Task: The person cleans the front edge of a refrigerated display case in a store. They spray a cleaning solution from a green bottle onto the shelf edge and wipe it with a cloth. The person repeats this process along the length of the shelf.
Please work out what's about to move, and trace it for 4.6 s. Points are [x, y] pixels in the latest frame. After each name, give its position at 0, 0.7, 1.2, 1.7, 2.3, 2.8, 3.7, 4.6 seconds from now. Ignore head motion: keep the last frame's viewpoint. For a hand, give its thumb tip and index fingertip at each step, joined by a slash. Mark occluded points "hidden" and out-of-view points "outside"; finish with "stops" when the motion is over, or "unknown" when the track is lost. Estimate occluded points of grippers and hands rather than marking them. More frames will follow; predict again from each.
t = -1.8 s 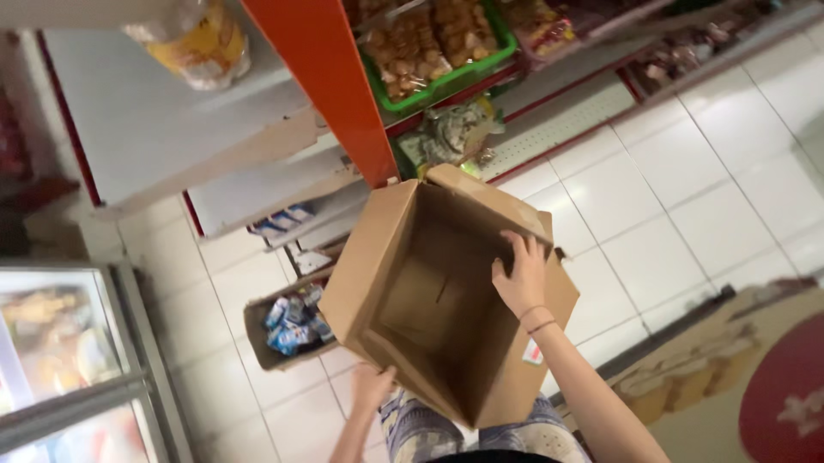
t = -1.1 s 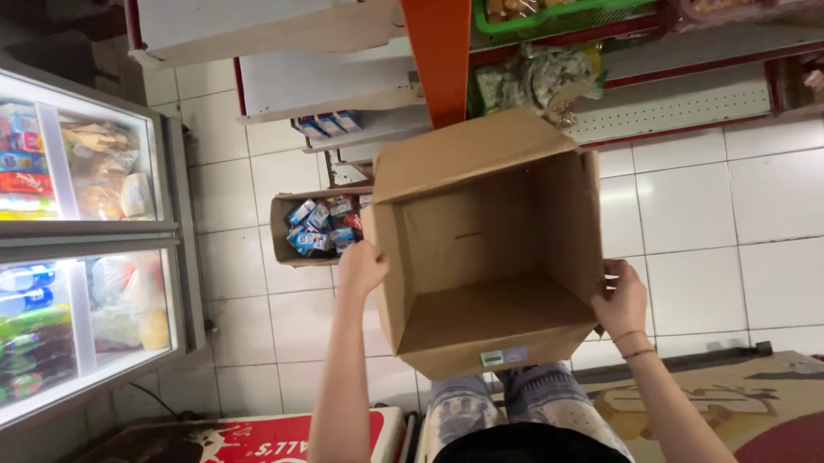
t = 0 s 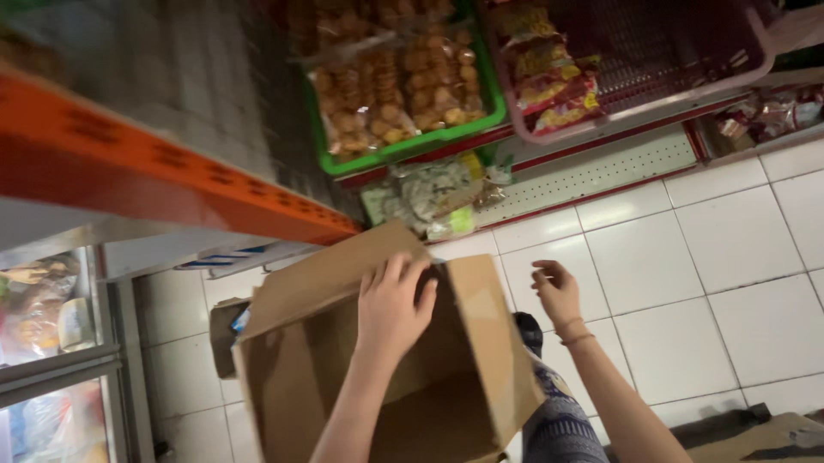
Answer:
green checkered cloth: [431, 190] [431, 190] [422, 187] [447, 172] [471, 275] outside outside outside
green spray bottle: hidden [490, 199] [490, 200] [490, 200] [609, 285] [469, 369] [155, 319] [75, 123]
left hand: [431, 281]/[424, 265] [435, 228]/[420, 199] [424, 235]/[402, 206] [443, 246]/[417, 212] [454, 353]/[441, 307] outside outside/[38, 444] outside
right hand: [539, 275]/[533, 267] [497, 209]/[498, 212] [494, 196]/[488, 194] [523, 225]/[529, 223] [683, 350]/[683, 345] [558, 442]/[560, 437] [236, 337]/[242, 335] [150, 169]/[147, 158]

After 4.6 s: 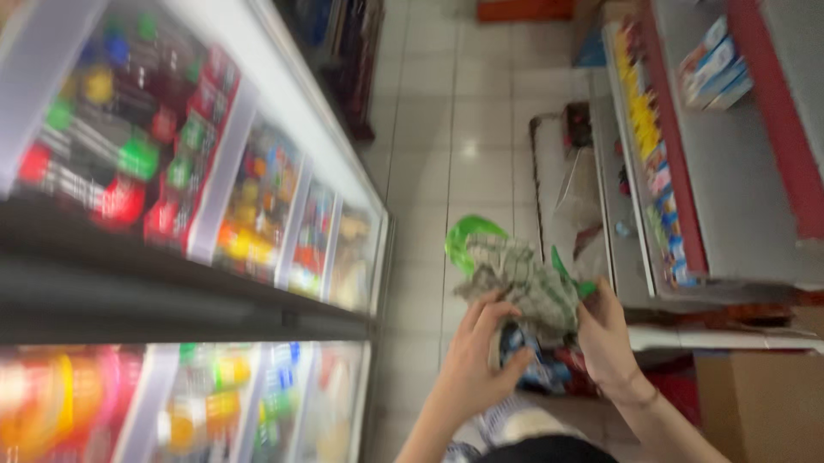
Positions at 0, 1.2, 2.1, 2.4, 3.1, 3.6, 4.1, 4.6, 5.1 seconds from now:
green checkered cloth: [521, 286] [536, 74] [698, 24] [696, 34] [703, 41] [703, 41] hidden hidden hidden
green spray bottle: [489, 251] [640, 72] [731, 50] [718, 78] [749, 69] stops
cardboard box of drink cartons: [541, 363] [541, 363] [541, 363] [541, 363] [541, 363] [541, 363] [541, 363] [541, 363] [562, 356]
left hand: [529, 352]/[515, 310] [525, 76]/[533, 58] [652, 32]/[691, 7] [665, 32]/[695, 8] [609, 67]/[648, 35] [535, 215]/[569, 222] [512, 308]/[526, 318] [502, 325]/[514, 328] [553, 321]/[546, 310]
right hand: [572, 298]/[569, 286] [618, 140]/[629, 138] [682, 108]/[690, 111] [681, 131]/[679, 137] [627, 177]/[631, 182] [526, 325]/[533, 329] [493, 389]/[497, 399] [494, 419]/[502, 435] [558, 409]/[569, 429]

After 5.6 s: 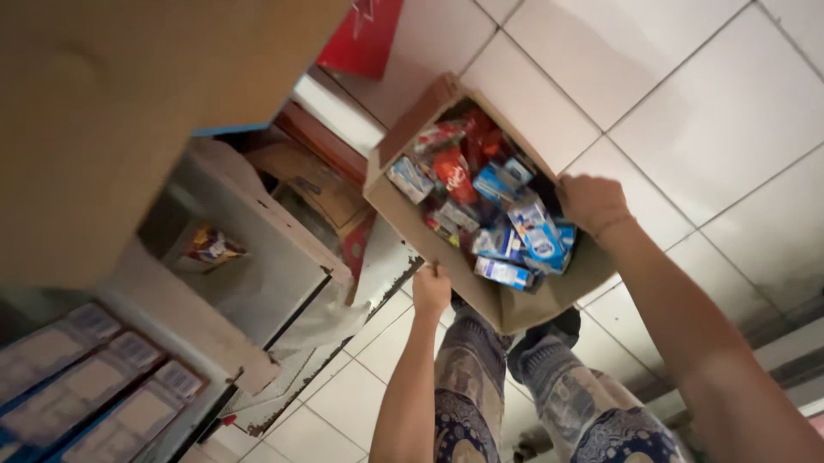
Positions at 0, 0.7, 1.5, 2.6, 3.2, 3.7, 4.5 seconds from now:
cardboard box of drink cartons: [487, 203] [596, 293] [685, 98] outside outside [301, 20] [432, 101]
left hand: [442, 265]/[442, 272] [488, 349]/[478, 354] [473, 363]/[452, 382] [314, 105]/[421, 153] [274, 108]/[374, 138] [286, 157]/[371, 179] [456, 310]/[518, 287]
right hand: [558, 190]/[566, 190] [773, 367]/[769, 354] outside outside outside outside outside

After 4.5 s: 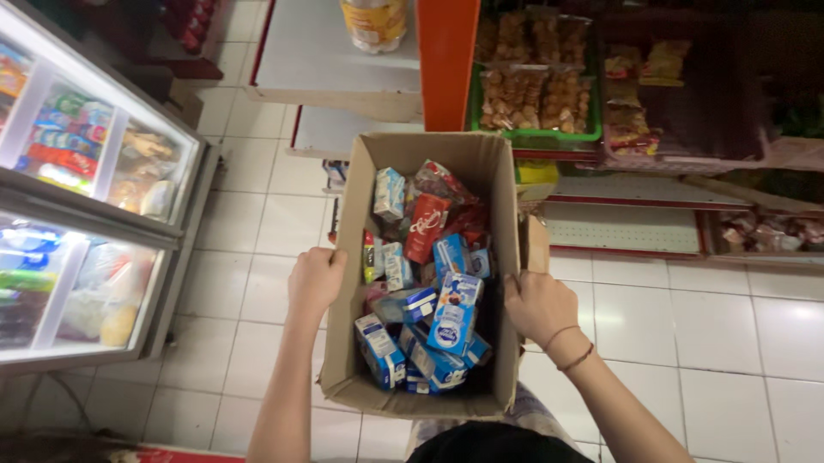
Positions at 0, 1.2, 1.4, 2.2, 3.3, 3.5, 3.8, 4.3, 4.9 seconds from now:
cardboard box of drink cartons: [425, 277] [374, 236] [369, 233] [360, 228] [347, 268] [343, 282] [342, 277] [288, 229] [263, 251]
left hand: [341, 251]/[336, 268] [376, 355]/[375, 400] [373, 364]/[386, 386] [362, 360]/[378, 376] [341, 393]/[354, 424] [337, 420]/[342, 448] [324, 421]/[331, 450] [217, 332]/[231, 352] [197, 359]/[196, 394]
right hand: [508, 274]/[519, 293] [449, 111]/[446, 96] [440, 106]/[433, 95] [427, 97]/[421, 94] [429, 129]/[427, 117] [438, 143]/[436, 133] [442, 135]/[443, 131] [400, 142]/[407, 139] [390, 183]/[392, 175]

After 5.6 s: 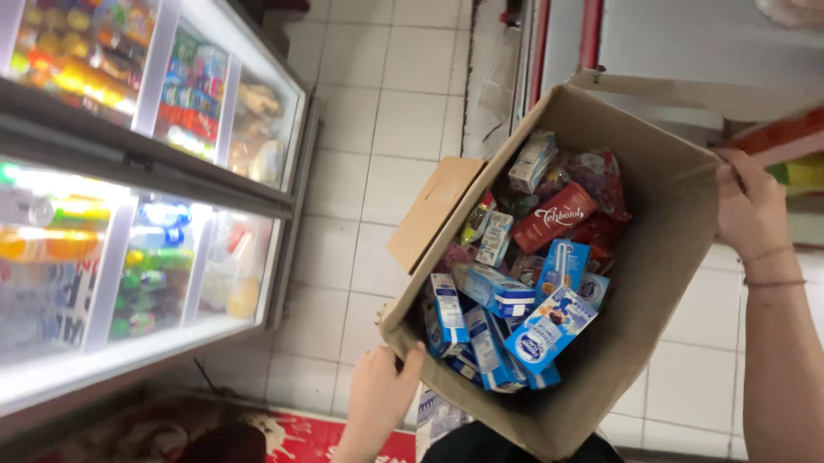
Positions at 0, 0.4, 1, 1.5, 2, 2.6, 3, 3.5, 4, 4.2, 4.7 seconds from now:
cardboard box of drink cartons: [547, 270] [562, 253] [572, 256] [500, 242] [479, 246] [534, 231] [548, 228] stops
left hand: [419, 346]/[399, 373] [445, 344]/[432, 362] [444, 330]/[425, 339] [343, 227]/[336, 246] [323, 200]/[314, 218] [341, 195]/[329, 205] [275, 285]/[273, 276] [248, 178]/[254, 176] [385, 120]/[388, 119] [387, 79]/[393, 80] outside
right hand: [723, 163]/[717, 157] [742, 130]/[733, 120] [758, 145]/[753, 140] [701, 228]/[699, 210] [662, 271]/[662, 249] [667, 251]/[708, 224] [426, 233]/[441, 210] [404, 197]/[420, 168] [464, 186]/[490, 170] [443, 194]/[472, 182] [454, 14]/[484, 7]

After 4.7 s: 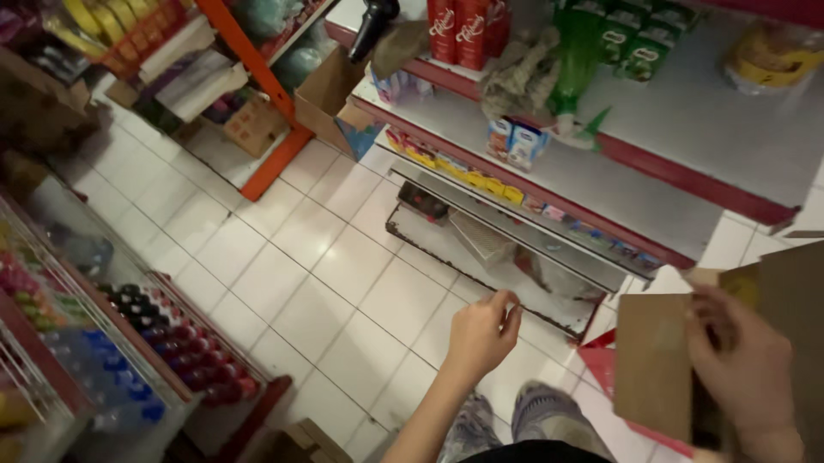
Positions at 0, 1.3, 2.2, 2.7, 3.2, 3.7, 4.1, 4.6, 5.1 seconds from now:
green checkered cloth: [519, 80] [510, 68] [341, 53] [332, 52] [338, 70] [352, 114] [523, 210] outside hidden
green spray bottle: [575, 64] [557, 82] [320, 53] [329, 47] [332, 38] [378, 64] [559, 183] outside outside
black barcode scanner: [373, 23] [373, 23] [373, 23] [358, 21] [367, 33] [421, 92] [625, 213] hidden hidden
olive-brown cloth pouch: [400, 46] [400, 46] [400, 46] [397, 46] [402, 41] [441, 139] [627, 277] outside hidden
left hand: [518, 308]/[515, 305] [498, 115]/[520, 91] [341, 72]/[351, 70] [338, 76]/[347, 63] [338, 93]/[349, 83] [355, 139]/[378, 129] [507, 229]/[539, 221] outside outside
right hand: [690, 316]/[702, 291] [584, 199]/[590, 190] [367, 87]/[387, 68] [371, 91]/[378, 72] [370, 85]/[376, 67] [395, 175]/[409, 150] [546, 300]/[575, 292] outside outside

